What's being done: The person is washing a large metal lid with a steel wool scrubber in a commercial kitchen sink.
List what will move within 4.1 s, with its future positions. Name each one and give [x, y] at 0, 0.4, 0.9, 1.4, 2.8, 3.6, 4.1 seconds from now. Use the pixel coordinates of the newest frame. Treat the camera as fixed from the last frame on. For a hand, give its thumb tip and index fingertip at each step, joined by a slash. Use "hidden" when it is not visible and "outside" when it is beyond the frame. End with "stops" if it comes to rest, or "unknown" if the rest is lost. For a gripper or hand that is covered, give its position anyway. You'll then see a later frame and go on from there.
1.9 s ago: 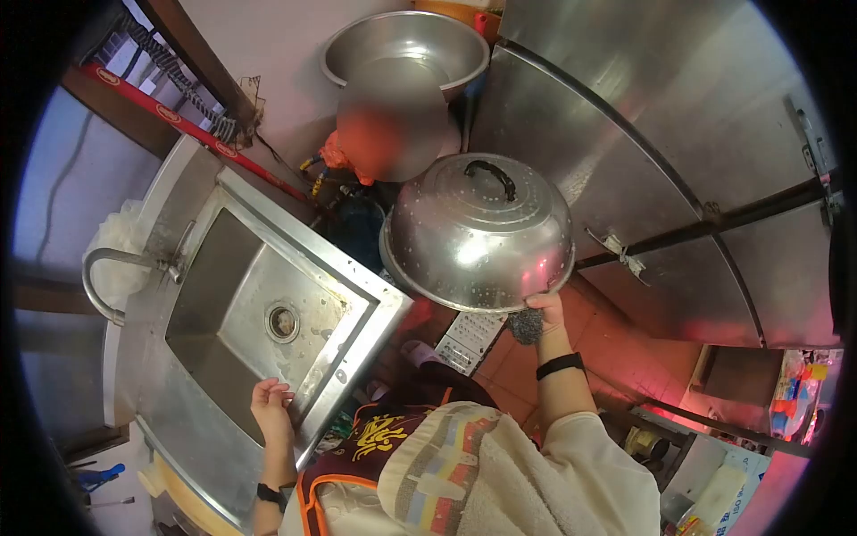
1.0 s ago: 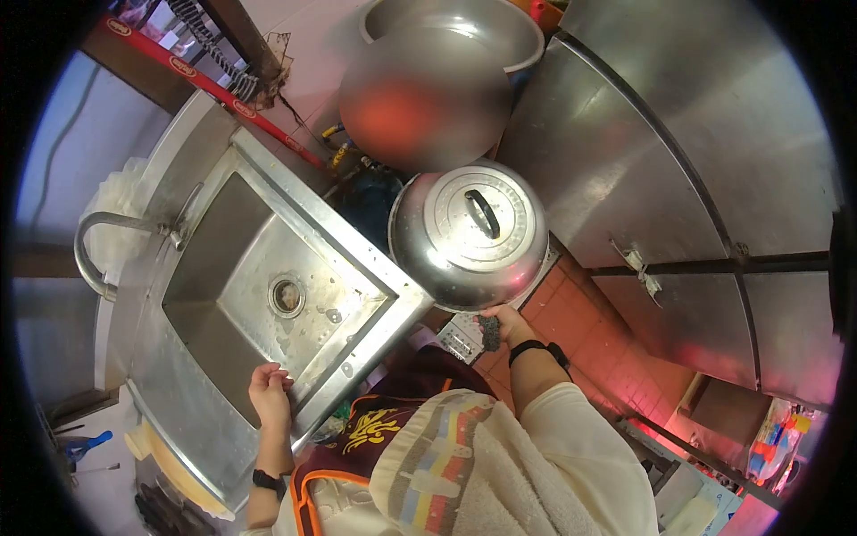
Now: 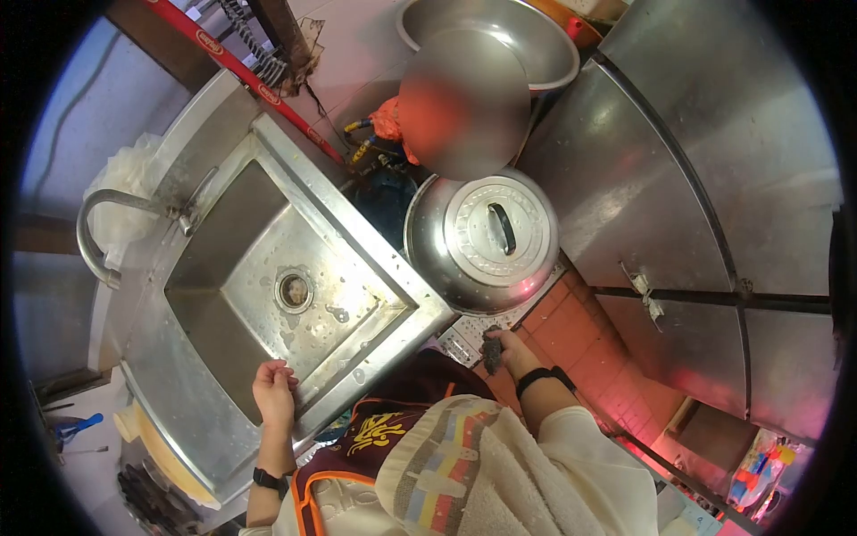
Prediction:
steel wool scrubber: [491, 352] [540, 308] [303, 357] [274, 367] [272, 366] [231, 470] [259, 528]
left hand: [280, 370]/[285, 363] [280, 368]/[283, 362] [287, 349]/[294, 332] [252, 352]/[264, 339] [249, 353]/[264, 339] [215, 469]/[215, 451] [251, 527]/[251, 519]
right hand: [485, 333]/[484, 336] [534, 285]/[525, 270] [319, 350]/[297, 329] [512, 214]/[509, 202] [516, 185]/[512, 188] [273, 456]/[276, 459] [323, 468]/[307, 453]

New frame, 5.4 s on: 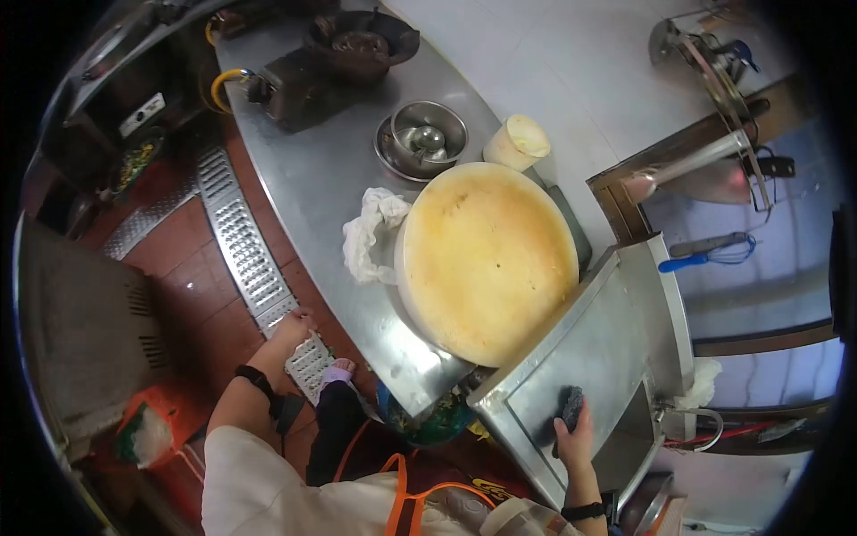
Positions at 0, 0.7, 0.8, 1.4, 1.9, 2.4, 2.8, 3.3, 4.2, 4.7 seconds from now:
large round steel lid with ringed interior: hidden hidden hidden hidden hidden hidden [285, 317] [242, 358] [350, 456] outside
steel wool scrubber: [569, 411] [567, 402] [566, 402] [567, 405] [567, 403] [567, 397] [569, 400] [581, 443] outside outside
left hand: [311, 319]/[312, 315] [347, 282]/[343, 278] [348, 283]/[343, 279] [352, 285]/[347, 280] [350, 282]/[345, 277] [340, 281]/[335, 275] [311, 287]/[306, 276] [191, 373]/[195, 375] [227, 523]/[257, 505] outside
right hand: [558, 424]/[587, 397] [552, 413]/[578, 398] [553, 413]/[578, 399] [554, 415]/[578, 402] [553, 414]/[577, 402] [555, 411]/[577, 395] [556, 412]/[579, 396] [571, 448]/[587, 432] outside/[520, 522] outside/[478, 535]

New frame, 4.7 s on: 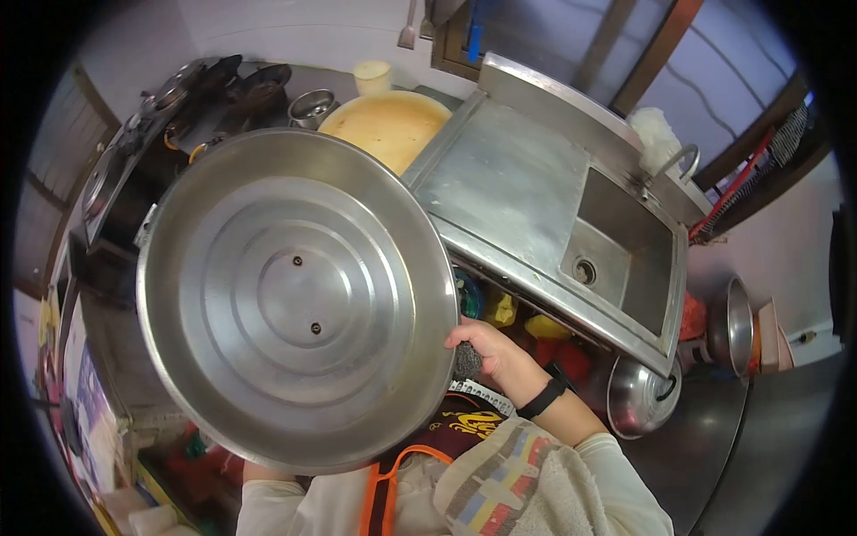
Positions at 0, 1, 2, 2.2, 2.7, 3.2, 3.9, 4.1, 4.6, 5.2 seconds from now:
large round steel lid with ringed interior: [300, 297] [430, 373] [480, 363] [483, 363] [481, 362] [483, 364] [487, 365] [483, 367] [454, 376] [438, 358]
steel wool scrubber: [466, 359] [523, 362] [509, 304] [504, 298] [502, 296] [500, 293] [519, 299] [515, 329] [511, 361] [653, 315]
left hand: [231, 354]/[262, 338] [389, 431]/[387, 413] [474, 392]/[453, 377] [474, 391]/[455, 378] [476, 386]/[456, 376] [476, 386]/[458, 377] [476, 395]/[459, 384] [470, 399]/[452, 388] [434, 434]/[420, 413] [411, 448]/[396, 423]
right hand: [447, 343]/[431, 322] [511, 373]/[514, 357] [508, 304]/[523, 295] [503, 303]/[514, 289] [508, 304]/[511, 291] [506, 299]/[511, 286] [518, 304]/[530, 296] [518, 334]/[528, 324] [512, 372]/[512, 354] [637, 306]/[633, 280]

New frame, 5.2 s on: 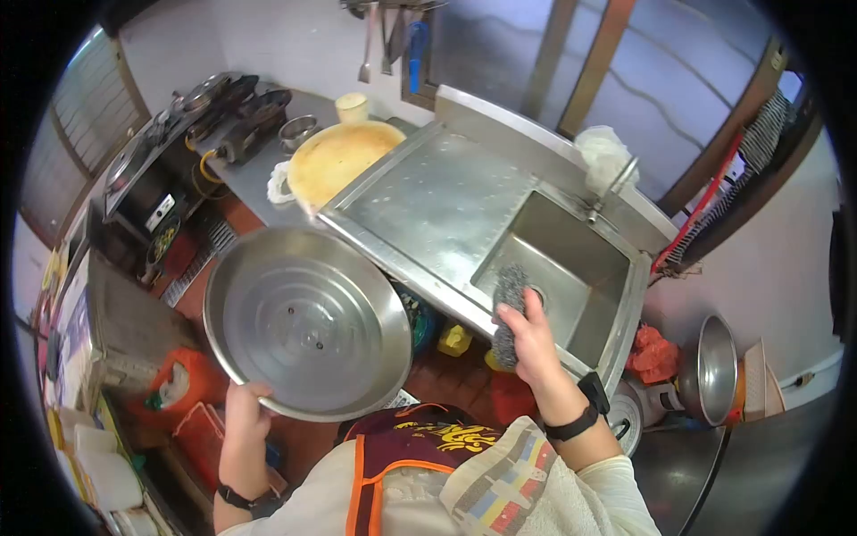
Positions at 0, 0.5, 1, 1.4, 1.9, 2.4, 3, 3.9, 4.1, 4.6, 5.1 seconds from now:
large round steel lid with ringed interior: [307, 326] [308, 260] [464, 210] [511, 214] [522, 211] [520, 210] [523, 211] [523, 223] stops
steel wool scrubber: [509, 311] [542, 265] [553, 145] stops
steel faucet lever: [607, 221] [607, 221] [607, 221] [607, 221] [608, 219] [607, 227] [600, 203] [603, 195] [603, 195] [603, 202] [609, 219]
left hand: [264, 391]/[263, 370] [248, 345]/[248, 313] [384, 224]/[398, 217] [438, 218]/[446, 219] [449, 218]/[458, 217] [448, 219]/[456, 217] [457, 222]/[463, 219] [467, 240]/[471, 232] [468, 242]/[471, 233] [472, 236]/[474, 228] [473, 235]/[476, 226]
right hand: [503, 305]/[518, 284] [539, 260]/[541, 248] [584, 228]/[593, 224] [616, 228]/[607, 234] [613, 210]/[605, 213] [613, 223]/[609, 230] [594, 203]/[589, 204] [579, 217]/[572, 218] [576, 215]/[566, 214] [591, 216]/[592, 200] [598, 245]/[604, 222]

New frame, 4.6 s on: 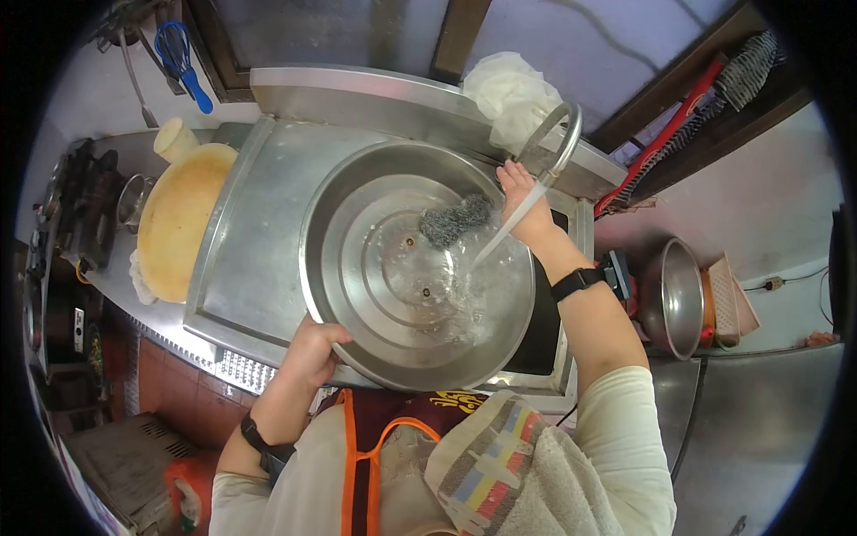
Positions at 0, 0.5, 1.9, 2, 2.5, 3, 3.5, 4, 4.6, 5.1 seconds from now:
large round steel lid with ringed interior: [416, 267] [417, 262] [423, 250] [422, 252] [420, 255] [417, 259] [415, 265] [418, 265] [420, 247] [419, 245]
steel wool scrubber: [454, 221] [454, 221] [477, 245] [468, 212] [381, 313] [427, 234] [335, 316] [475, 319] [348, 226] [468, 166]
left hand: [349, 335]/[349, 300] [349, 332]/[350, 296] [342, 288]/[337, 268] [341, 287]/[337, 269] [335, 282]/[335, 267] [333, 279]/[336, 261] [309, 267]/[337, 265] [343, 289]/[338, 253] [340, 291]/[328, 246] [342, 294]/[331, 255]
right hand: [509, 194]/[505, 169] [524, 220]/[526, 186] [471, 249]/[492, 223] [457, 216]/[481, 195] [386, 345]/[374, 304] [422, 231]/[444, 203] [326, 310]/[346, 264] [468, 312]/[479, 278] [339, 221]/[362, 180] [459, 183]/[472, 155]

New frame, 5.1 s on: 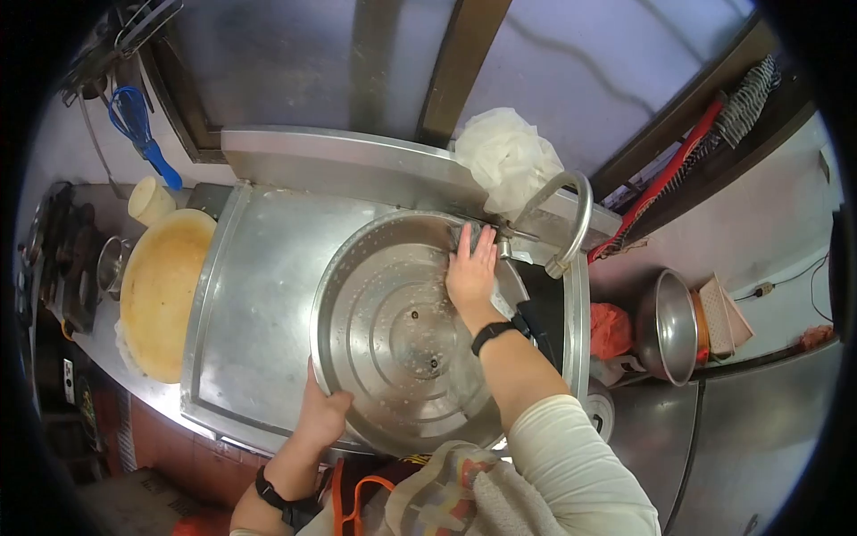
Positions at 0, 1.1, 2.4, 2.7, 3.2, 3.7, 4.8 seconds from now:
steel wool scrubber: [465, 241] [352, 302] [387, 412] [459, 345] [450, 324] [479, 321] [452, 309]
right hand: [453, 253]/[466, 224] [331, 308]/[359, 263] [399, 439]/[371, 412] [459, 366]/[456, 333] [447, 343]/[446, 312] [477, 332]/[480, 303] [447, 327]/[449, 294]

